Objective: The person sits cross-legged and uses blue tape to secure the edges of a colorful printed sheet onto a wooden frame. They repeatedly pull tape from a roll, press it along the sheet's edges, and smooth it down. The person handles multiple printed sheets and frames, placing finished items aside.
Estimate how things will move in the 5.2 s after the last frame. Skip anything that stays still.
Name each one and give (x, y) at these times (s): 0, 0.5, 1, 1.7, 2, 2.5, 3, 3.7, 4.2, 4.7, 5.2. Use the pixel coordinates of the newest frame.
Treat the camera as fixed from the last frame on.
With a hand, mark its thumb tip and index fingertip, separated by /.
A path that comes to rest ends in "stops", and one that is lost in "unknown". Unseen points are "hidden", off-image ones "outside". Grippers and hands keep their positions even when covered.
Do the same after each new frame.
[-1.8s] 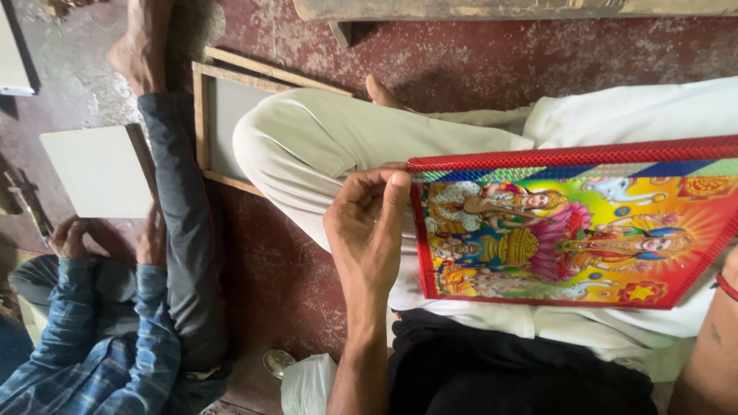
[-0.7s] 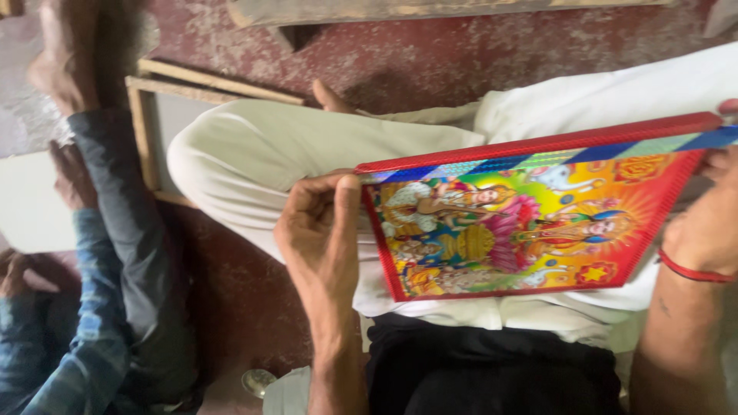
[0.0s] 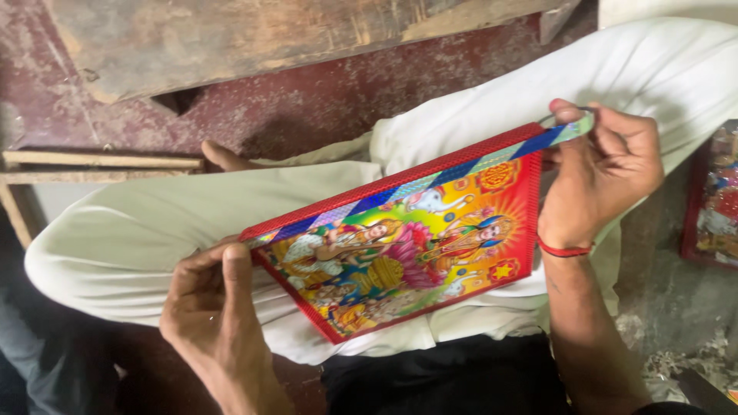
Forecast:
roll of shiny blue patterned tape: (566, 124) (557, 124) (553, 121) (543, 118) (538, 116) (539, 115) (549, 110) stops
right hand: (576, 112)/(595, 116) (561, 111)/(586, 111) (561, 114)/(582, 113) (546, 107)/(566, 108) (545, 107)/(561, 102) (548, 108)/(564, 102) (559, 108)/(569, 99) (561, 106)/(568, 100) (556, 107)/(573, 98) (553, 97)/(576, 93) (554, 101)/(572, 96)

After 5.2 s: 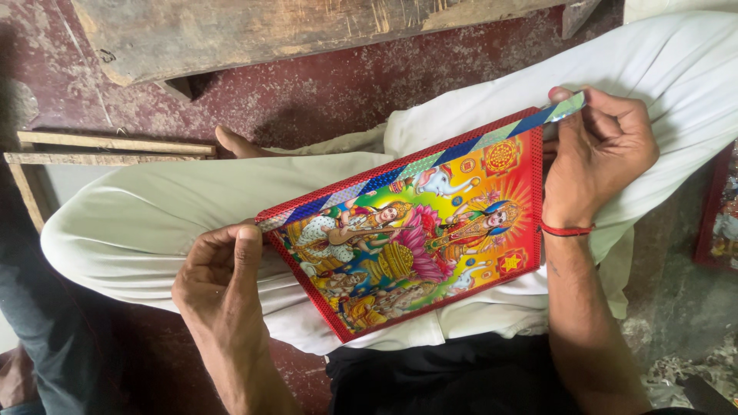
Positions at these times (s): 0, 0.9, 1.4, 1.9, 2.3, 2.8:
roll of shiny blue patterned tape: (562, 110) (550, 106) (573, 99) (595, 92) (568, 139) (568, 142)
right hand: (568, 101)/(586, 96) (552, 115)/(566, 84) (517, 136)/(495, 132) (555, 135)/(544, 126) (558, 128)/(554, 124) (565, 129)/(556, 123)

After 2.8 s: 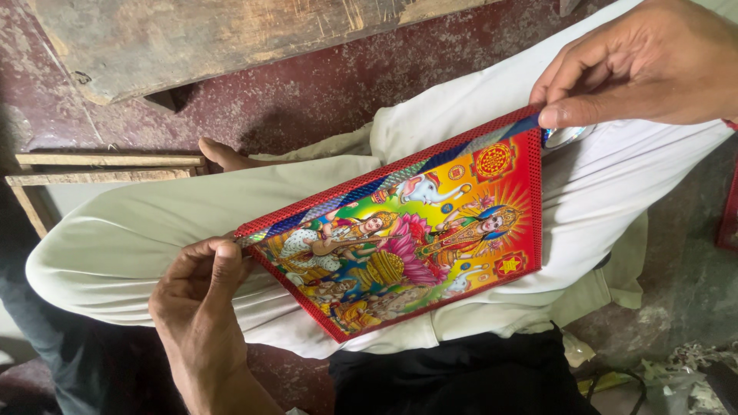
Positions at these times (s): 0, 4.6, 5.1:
red-framed colorful deity picture: (401, 231) (438, 215) (435, 218)
roll of shiny blue patterned tape: (564, 134) hidden (600, 105)
left hand: (229, 244)/(230, 243) (244, 227)/(252, 225) (249, 223)/(249, 219)
right hand: (560, 120)/(551, 114) (549, 102)/(554, 105) (577, 92)/(578, 97)

